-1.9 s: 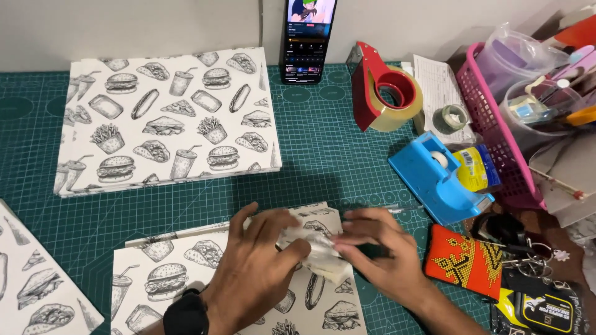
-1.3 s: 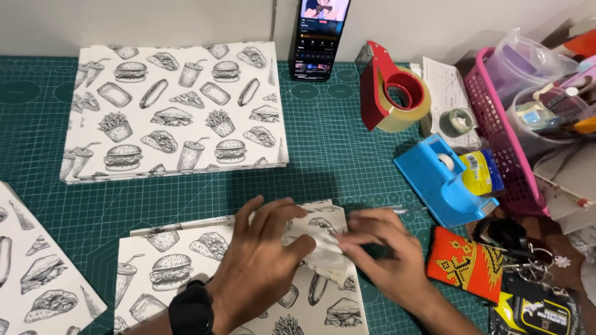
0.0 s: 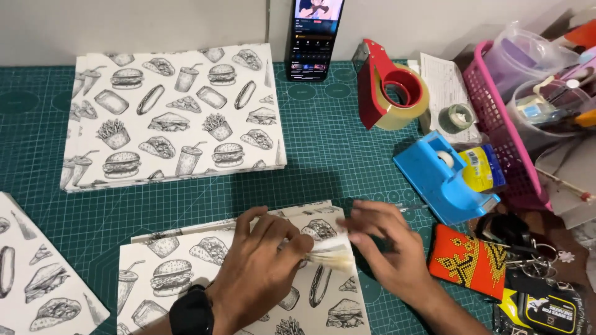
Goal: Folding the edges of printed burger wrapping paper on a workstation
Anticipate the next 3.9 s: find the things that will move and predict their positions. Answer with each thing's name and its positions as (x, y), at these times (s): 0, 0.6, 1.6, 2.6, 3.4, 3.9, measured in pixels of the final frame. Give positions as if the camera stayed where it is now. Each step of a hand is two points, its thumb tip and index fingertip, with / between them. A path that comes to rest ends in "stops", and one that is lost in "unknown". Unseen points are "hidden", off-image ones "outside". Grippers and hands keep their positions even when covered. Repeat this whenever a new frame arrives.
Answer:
left hand: (297, 247)/(305, 248) (287, 249)/(308, 243) (292, 252)/(307, 249) (289, 250)/(307, 247) (289, 245)/(303, 250) (284, 244)/(302, 249)
right hand: (349, 238)/(349, 220) (351, 232)/(354, 210) (352, 242)/(352, 226) (347, 245)/(349, 233) (337, 237)/(346, 210) (337, 238)/(346, 214)

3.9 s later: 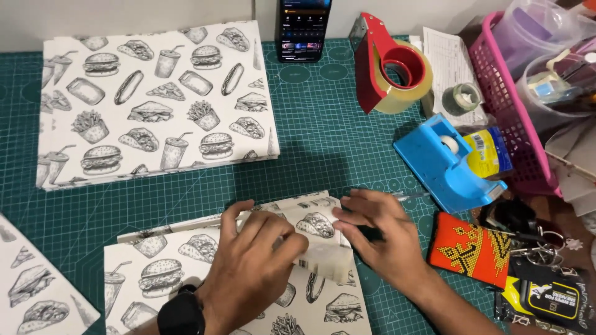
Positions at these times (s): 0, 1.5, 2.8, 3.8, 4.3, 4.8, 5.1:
stack of burger-print wrapping paper: (237, 274) (235, 276) (239, 272) (262, 263) (262, 265) stops
left hand: (278, 240)/(297, 245) (287, 239)/(300, 243) (286, 242)/(296, 243) (287, 247)/(300, 241) (280, 249)/(295, 246) (288, 249)/(297, 244) (289, 249)/(294, 245)
right hand: (335, 232)/(344, 207) (335, 233)/(345, 204) (348, 231)/(349, 203) (342, 228)/(346, 199) (339, 228)/(344, 198) (336, 226)/(342, 201) (351, 231)/(355, 208)

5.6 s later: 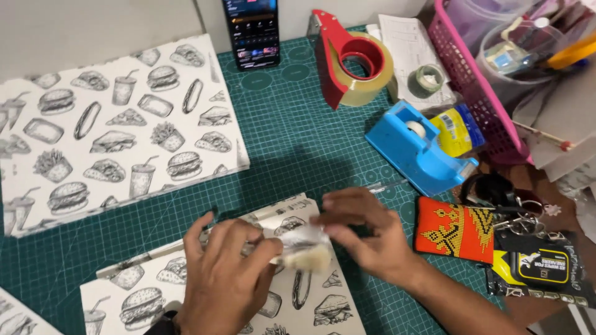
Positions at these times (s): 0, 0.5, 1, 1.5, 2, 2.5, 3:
stack of burger-print wrapping paper: (227, 283) (216, 287) stops
left hand: (270, 258)/(277, 250) (266, 251)/(273, 249) (264, 252)/(268, 247) (266, 248)/(269, 244) (265, 253)/(269, 252) (257, 246)/(262, 260) (258, 250)/(266, 261)

